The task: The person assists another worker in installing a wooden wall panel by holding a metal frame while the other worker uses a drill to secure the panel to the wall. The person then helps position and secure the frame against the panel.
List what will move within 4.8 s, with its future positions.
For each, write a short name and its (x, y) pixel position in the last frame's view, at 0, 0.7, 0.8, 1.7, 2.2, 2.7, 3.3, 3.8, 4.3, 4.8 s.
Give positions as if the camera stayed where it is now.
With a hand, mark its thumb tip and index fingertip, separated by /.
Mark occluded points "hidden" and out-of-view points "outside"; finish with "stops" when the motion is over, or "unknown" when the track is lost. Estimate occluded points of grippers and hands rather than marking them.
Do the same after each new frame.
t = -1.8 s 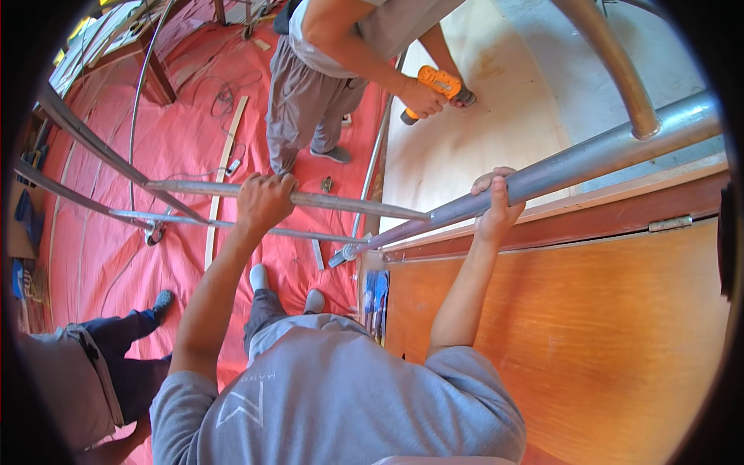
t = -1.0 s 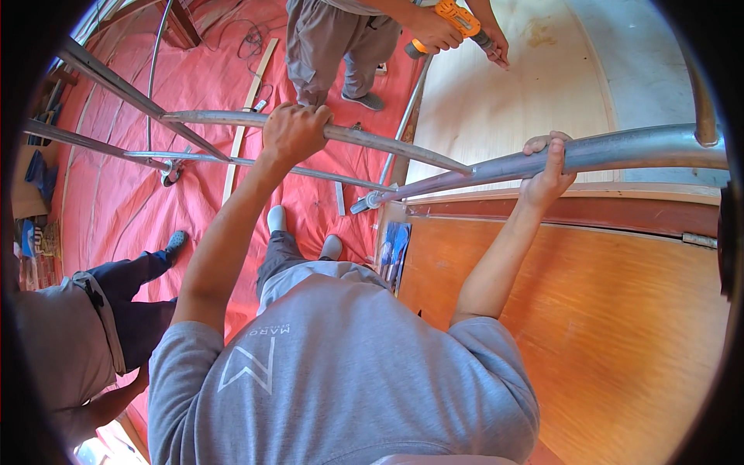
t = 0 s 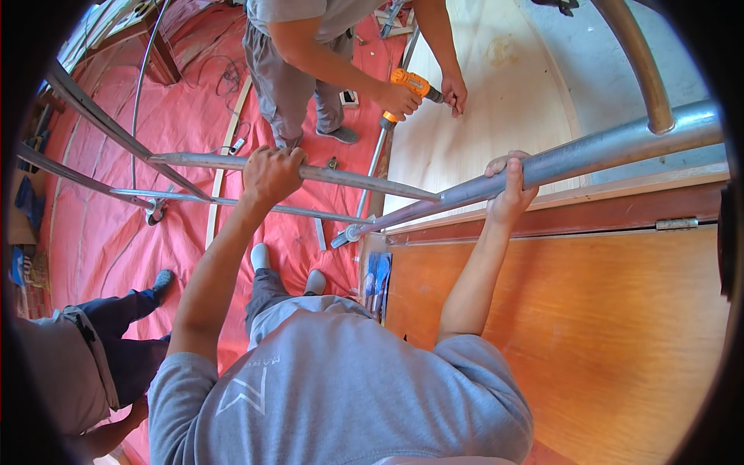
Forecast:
right hand: (514, 158)/(511, 154) (515, 159)/(513, 153) (515, 159)/(513, 153) (515, 159)/(513, 153) (510, 161)/(510, 157) (497, 155)/(499, 151) (503, 162)/(504, 157) (521, 184)/(523, 171) (493, 174)/(493, 164) (522, 170)/(534, 157)

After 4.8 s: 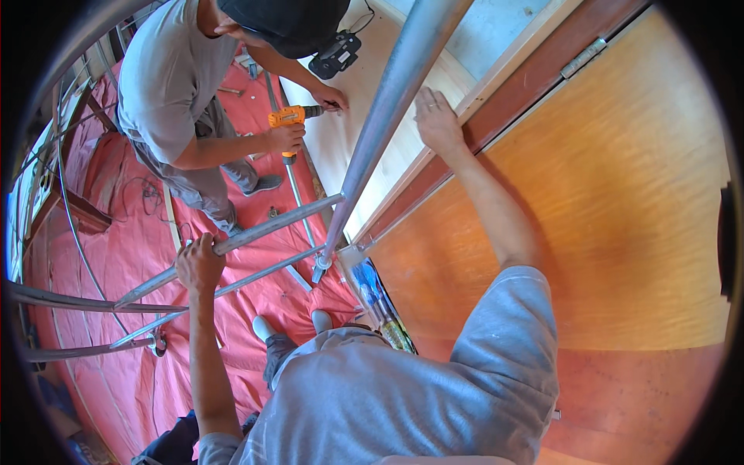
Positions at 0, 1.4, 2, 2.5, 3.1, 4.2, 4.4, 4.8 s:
right hand: (413, 116)/(416, 97) (439, 75)/(449, 63) (438, 75)/(453, 64) (438, 76)/(451, 65) (442, 77)/(451, 57) (431, 123)/(467, 100) (427, 127)/(451, 105) (411, 166)/(423, 143)

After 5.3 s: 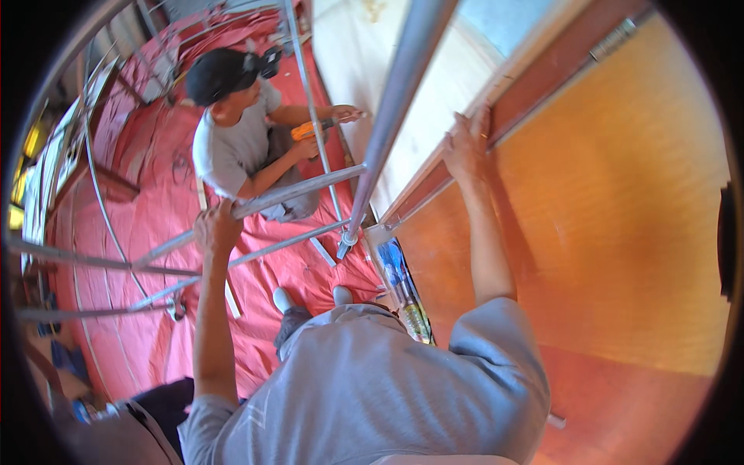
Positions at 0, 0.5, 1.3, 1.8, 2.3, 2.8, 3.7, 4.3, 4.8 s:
right hand: (450, 132)/(460, 111) (496, 59)/(502, 35) (483, 73)/(487, 51) (479, 73)/(486, 48) stops

